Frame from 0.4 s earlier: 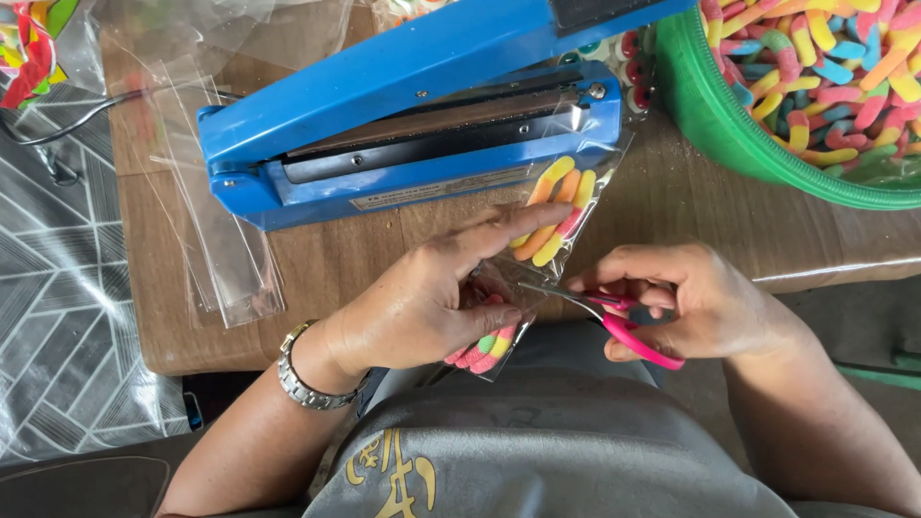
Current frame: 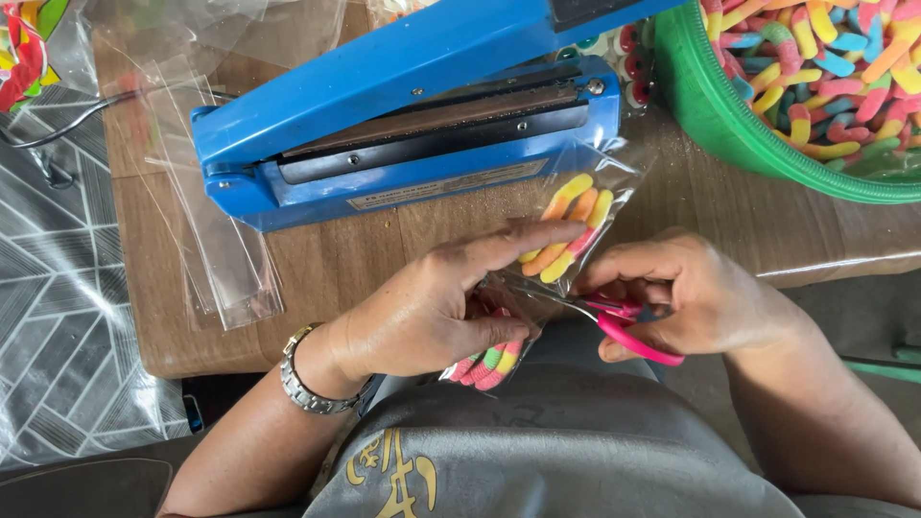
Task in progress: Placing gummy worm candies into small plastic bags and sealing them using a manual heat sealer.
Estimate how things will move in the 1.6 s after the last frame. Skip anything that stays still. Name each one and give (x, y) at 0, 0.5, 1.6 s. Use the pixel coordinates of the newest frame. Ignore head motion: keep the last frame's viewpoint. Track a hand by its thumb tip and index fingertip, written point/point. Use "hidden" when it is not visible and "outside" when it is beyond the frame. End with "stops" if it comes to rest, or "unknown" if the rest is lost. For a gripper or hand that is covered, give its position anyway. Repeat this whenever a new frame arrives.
pink-handled scissors: (610, 318) (590, 314) (577, 202)
clear packets of gummy worms: (538, 273) (526, 282) outside
left hand: (529, 328)/(574, 226) (523, 337)/(564, 234) (130, 36)/(116, 74)
right hand: (603, 365)/(592, 310) (589, 356)/(566, 300) (607, 254)/(597, 214)

